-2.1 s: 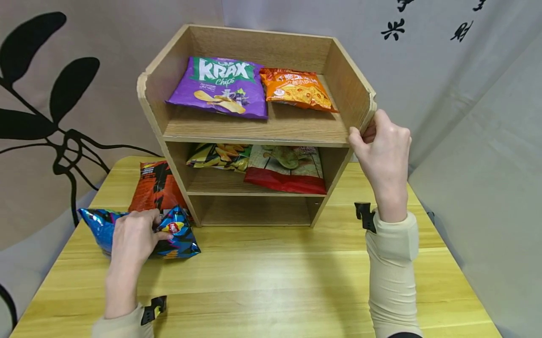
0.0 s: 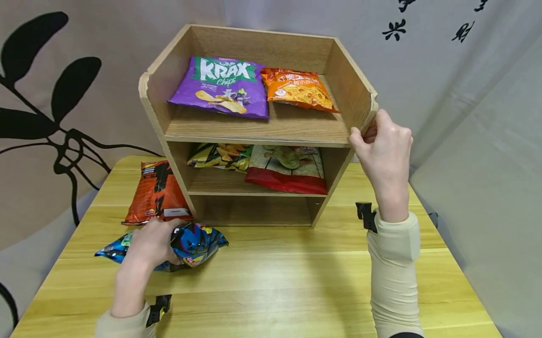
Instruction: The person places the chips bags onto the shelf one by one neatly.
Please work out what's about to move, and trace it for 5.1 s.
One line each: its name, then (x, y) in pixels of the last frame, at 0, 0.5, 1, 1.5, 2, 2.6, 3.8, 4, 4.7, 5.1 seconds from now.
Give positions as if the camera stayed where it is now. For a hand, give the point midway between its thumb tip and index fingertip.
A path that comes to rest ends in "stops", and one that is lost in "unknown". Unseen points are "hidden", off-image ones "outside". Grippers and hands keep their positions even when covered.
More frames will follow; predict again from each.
blue Lay's chips bag: (163, 247) (178, 249) (197, 252) (230, 240) (236, 234) (241, 235) (256, 233) (258, 231) (265, 226) (269, 221)
left hand: (180, 243) (187, 245) (203, 244) (232, 227) (239, 222) (239, 228) (254, 247) (256, 243) (262, 240) (272, 234)

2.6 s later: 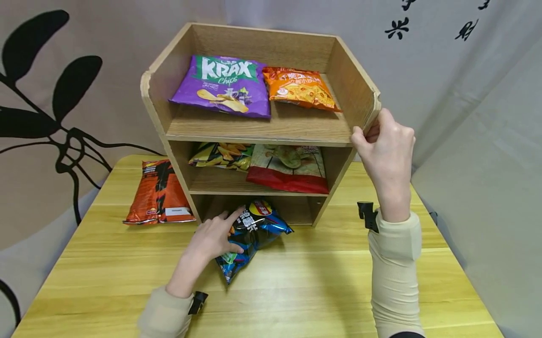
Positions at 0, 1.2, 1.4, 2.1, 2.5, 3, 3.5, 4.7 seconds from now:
blue Lay's chips bag: (242, 235) (257, 232) (259, 230) (266, 225) (270, 221) (271, 220) (273, 218) (274, 214)
left hand: (240, 227) (255, 246) (257, 242) (263, 240) (273, 233) (273, 233) (276, 227) (277, 229)

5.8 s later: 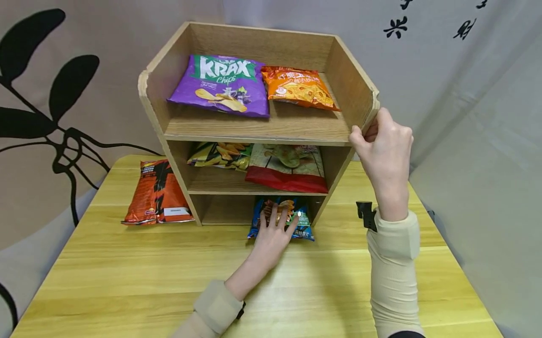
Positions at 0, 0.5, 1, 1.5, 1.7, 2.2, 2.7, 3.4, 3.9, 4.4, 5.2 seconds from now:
left hand: (284, 226) (283, 228) (287, 220) (285, 232) (285, 234) (285, 232) (285, 230) (275, 224) (175, 214) (169, 196) (149, 206)

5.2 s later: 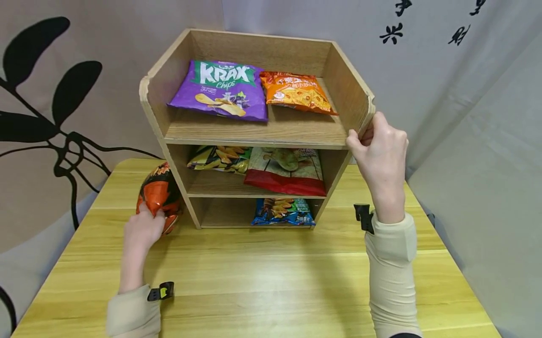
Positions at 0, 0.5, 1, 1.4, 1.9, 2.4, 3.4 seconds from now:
orange and black Lay's chips bag: (160, 195) (168, 211) (165, 210) (164, 213) (159, 220) (155, 219) (147, 227)
left hand: (149, 208) (149, 209) (151, 220) (147, 240) (140, 213) (165, 219) (155, 219)

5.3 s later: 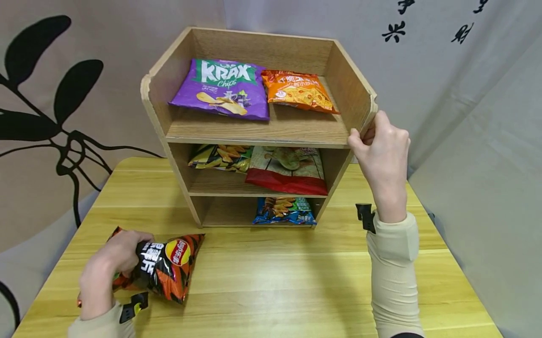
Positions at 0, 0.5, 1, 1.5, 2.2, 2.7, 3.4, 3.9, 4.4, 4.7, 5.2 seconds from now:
orange and black Lay's chips bag: (142, 266) (169, 261) (196, 246) (214, 232) (223, 230) (228, 221) (225, 229) (223, 218) (223, 217) (225, 215) (226, 208)
left hand: (139, 255) (168, 256) (192, 238) (203, 224) (215, 221) (219, 216) (235, 241) (233, 227) (227, 228) (230, 227) (231, 221)

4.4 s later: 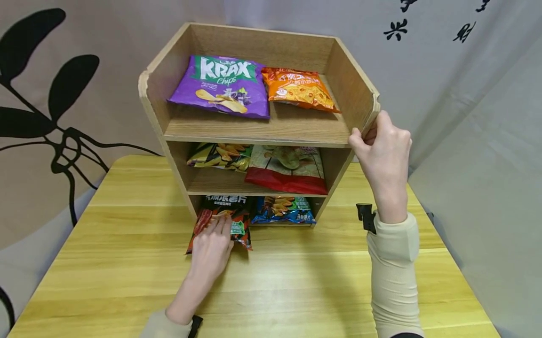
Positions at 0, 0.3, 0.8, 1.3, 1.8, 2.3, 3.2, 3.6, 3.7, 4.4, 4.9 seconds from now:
orange and black Lay's chips bag: (222, 216) (224, 214) (225, 208) (227, 206) stops
left hand: (226, 227) (229, 226) (230, 221) (223, 226) (229, 221) (225, 217) (229, 221) (231, 221) (231, 222) (163, 192) (167, 197)
right hand: (358, 129) (358, 129) (359, 129) (359, 128) (359, 128) (359, 128) (358, 129) (358, 130) (357, 134) (349, 181) (335, 197)

